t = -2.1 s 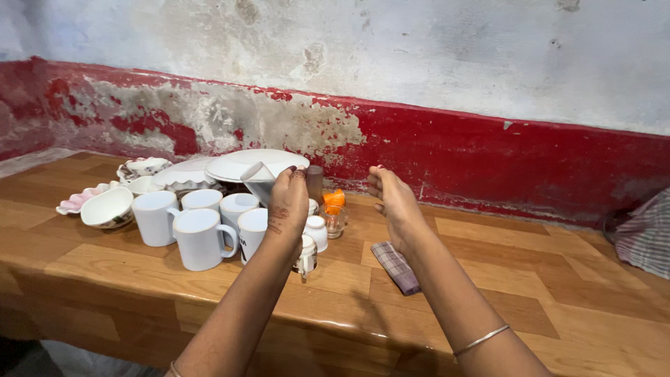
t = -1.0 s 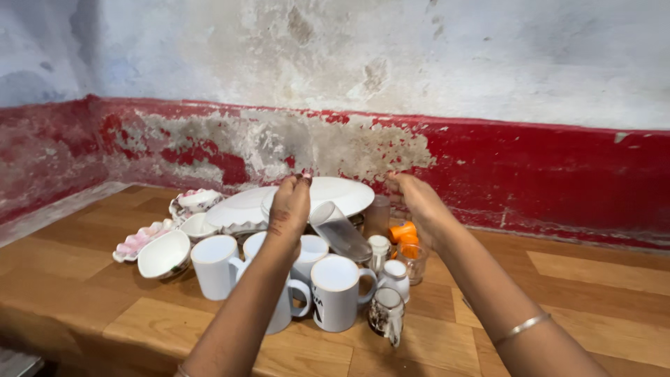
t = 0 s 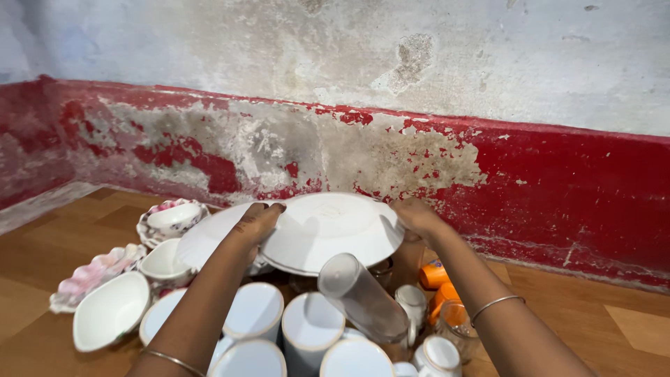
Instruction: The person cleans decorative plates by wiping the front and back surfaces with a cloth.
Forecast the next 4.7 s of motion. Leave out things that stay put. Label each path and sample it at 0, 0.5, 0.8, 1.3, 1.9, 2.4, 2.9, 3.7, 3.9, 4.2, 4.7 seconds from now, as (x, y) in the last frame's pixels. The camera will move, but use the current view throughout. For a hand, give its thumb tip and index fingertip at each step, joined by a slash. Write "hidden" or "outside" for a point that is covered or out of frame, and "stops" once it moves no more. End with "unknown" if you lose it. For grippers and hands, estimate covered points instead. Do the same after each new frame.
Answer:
white plate with floral pattern: (331, 230) (332, 235) (328, 234) (324, 195) (493, 156) (605, 247) (531, 267) (520, 284) (551, 292) (612, 280) outside
small purple checked cloth: outside outside outside outside outside outside outside (644, 292) (547, 283) (539, 243) (624, 229)
left hand: (281, 207)/(269, 211) (283, 202)/(274, 209) (273, 203)/(273, 215) (251, 171)/(255, 179) (469, 155)/(423, 153) (533, 196)/(535, 198) (472, 254)/(465, 237) (455, 254)/(459, 245) (472, 269)/(478, 262) (511, 247)/(524, 238) (641, 255)/(643, 240)
right hand: (391, 202)/(394, 217) (387, 204)/(398, 212) (386, 198)/(396, 210) (395, 153)/(385, 166) (619, 84)/(584, 111) (636, 305)/(656, 313) (635, 352)/(639, 330) outside/(669, 247) (567, 252)/(605, 214) (545, 287)/(568, 233) (641, 288)/(662, 229)

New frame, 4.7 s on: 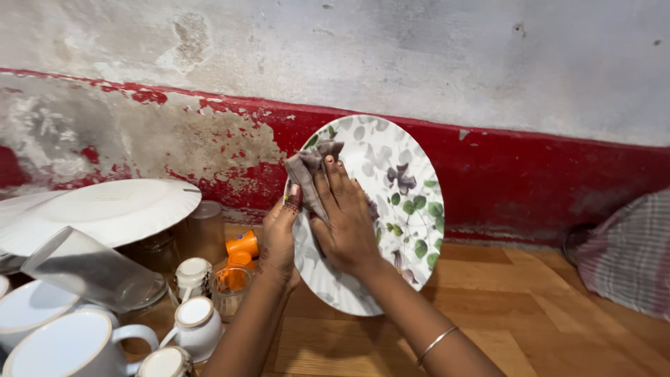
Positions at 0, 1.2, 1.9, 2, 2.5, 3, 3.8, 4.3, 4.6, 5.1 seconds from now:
white plate with floral pattern: (364, 215) (334, 208) (310, 195) (308, 193) (342, 234) (336, 202) (333, 207) (317, 197) (322, 191) (309, 180)
small purple checked cloth: (314, 178) (303, 220) (325, 244) (341, 232) (376, 160) (301, 181) (306, 162) (346, 217) (302, 220) (282, 203)
left hand: (293, 191)/(313, 183) (283, 189)/(302, 196) (237, 176)/(257, 178) (239, 176)/(257, 180) (271, 207)/(292, 214) (261, 190)/(281, 181) (265, 185)/(286, 184) (251, 182)/(272, 179) (259, 169)/(276, 166) (248, 180)/(266, 174)
right hand: (317, 219)/(320, 173) (291, 268)/(297, 231) (320, 294)/(321, 248) (324, 289)/(331, 242) (366, 191)/(373, 157) (283, 223)/(287, 183) (293, 203)/(292, 167) (331, 240)/(335, 213) (308, 272)/(301, 230) (294, 251)/(280, 222)

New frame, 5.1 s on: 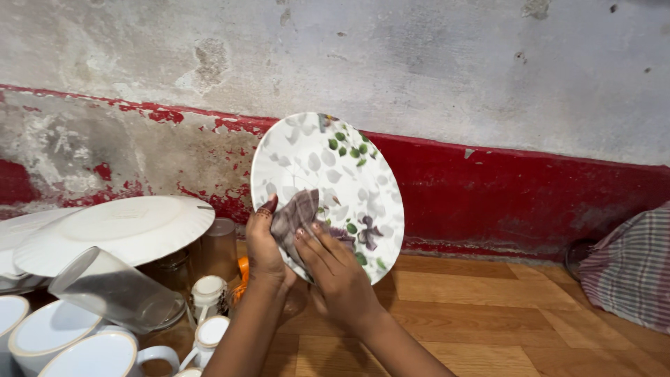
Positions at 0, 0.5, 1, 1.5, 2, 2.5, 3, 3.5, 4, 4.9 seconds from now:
white plate with floral pattern: (328, 199) (345, 232) (315, 211) (352, 250) (334, 221) (323, 201) (299, 220) (336, 246) (349, 238) (350, 198)
small purple checked cloth: (300, 222) (310, 190) (342, 230) (360, 163) (306, 244) (317, 232) (304, 257) (371, 164) (296, 206) hidden
left hand: (268, 200)/(284, 194) (280, 219)/(302, 217) (241, 211)/(267, 202) (275, 241)/(296, 228) (268, 212)/(288, 206) (282, 228)/(298, 224) (234, 227)/(253, 219) (262, 242)/(287, 232) (271, 229)/(299, 217) (350, 184)/(335, 168)
right hand: (315, 271)/(301, 242) (305, 223)/(303, 191) (341, 259)/(336, 231) (357, 189)/(357, 159) (305, 280)/(299, 250) (327, 265)/(315, 246) (306, 294)/(296, 271) (359, 185)/(365, 157) (293, 249)/(293, 216) (365, 259)/(365, 222)

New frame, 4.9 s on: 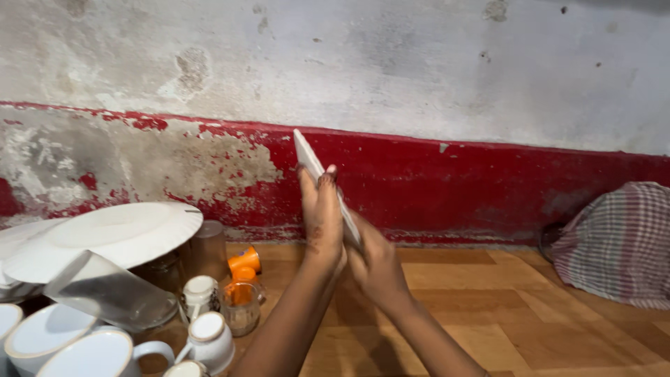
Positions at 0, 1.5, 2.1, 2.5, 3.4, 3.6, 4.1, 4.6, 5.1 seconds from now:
white plate with floral pattern: (329, 188) (343, 234) (337, 248) (342, 244) (340, 239) (348, 235) (328, 229) stops
small purple checked cloth: hidden (316, 176) (354, 170) (318, 178) (383, 172) (346, 165) (365, 186) (377, 176) (342, 153)
left hand: (328, 175)/(315, 162) (283, 196)/(298, 207) (294, 203)/(301, 228) (296, 202)/(304, 221) (315, 197)/(314, 217) (299, 192)/(307, 214) (266, 199)/(282, 221) (268, 201)/(284, 225) (273, 202)/(289, 212)
right hand: (345, 243)/(343, 209) (301, 209)/(305, 177) (345, 179)/(347, 163) (317, 194)/(316, 169) (392, 157)/(385, 176) (333, 184)/(340, 155) (347, 196)/(365, 176) (358, 183)/(367, 162) (330, 169)/(335, 141)

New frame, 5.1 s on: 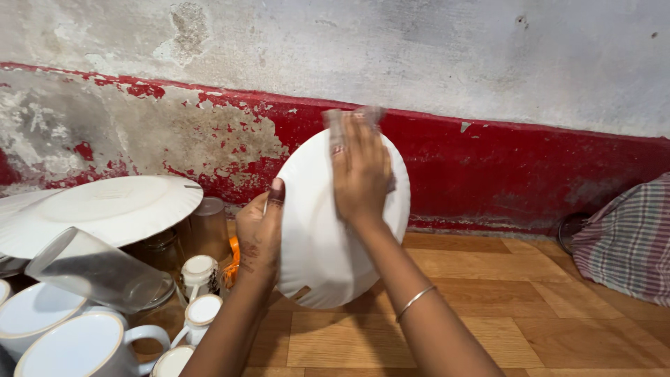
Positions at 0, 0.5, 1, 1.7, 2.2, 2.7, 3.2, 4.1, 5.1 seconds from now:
white plate with floral pattern: (341, 216) (330, 217) (343, 238) (342, 226) (321, 193) (316, 210) (335, 213) (324, 214) (355, 226)
small purple checked cloth: (356, 131) (403, 219) (366, 143) (305, 155) (372, 210) (381, 172) (329, 152) (390, 160) (316, 169)
left hand: (276, 184)/(294, 196) (243, 183)/(267, 202) (298, 176)/(298, 204) (266, 179)/(288, 193) (241, 171)/(264, 175) (238, 183)/(262, 187) (260, 183)/(285, 185) (261, 187)/(282, 202) (268, 182)/(294, 192)
right hand: (342, 149)/(348, 117) (418, 178)/(399, 192) (355, 162)/(357, 140) (299, 188)/(298, 152) (345, 223)/(369, 197) (362, 183)/(378, 155) (308, 181)/(313, 146) (387, 157)/(386, 149) (294, 197)/(297, 167)

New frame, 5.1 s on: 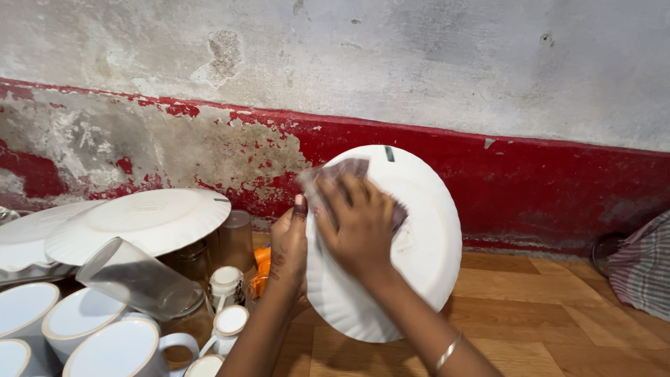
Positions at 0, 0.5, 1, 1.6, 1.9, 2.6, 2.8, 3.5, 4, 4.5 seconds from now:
white plate with floral pattern: (381, 243) (348, 215) (345, 226) (358, 240) (339, 223) (336, 214) (326, 206) (344, 222) (354, 217) (385, 209)
small purple checked cloth: (343, 186) (398, 214) (395, 183) (354, 150) (409, 209) (325, 235) (379, 219) (420, 185) (361, 200) (441, 252)
left hand: (298, 198)/(322, 208) (262, 196)/(285, 200) (269, 198)/(294, 202) (294, 198)/(318, 212) (270, 197)/(297, 207) (256, 194)/(281, 202) (240, 189)/(263, 193) (268, 196)/(293, 203) (272, 200)/(297, 204) (293, 188)/(306, 208)
right hand: (322, 213)/(325, 184) (375, 234)/(394, 205) (377, 198)/(390, 168) (350, 177)/(347, 146) (403, 210)/(410, 202) (314, 268)/(311, 233) (364, 245)/(371, 212) (414, 194)/(419, 185) (346, 227)/(347, 194) (473, 212)/(455, 209)

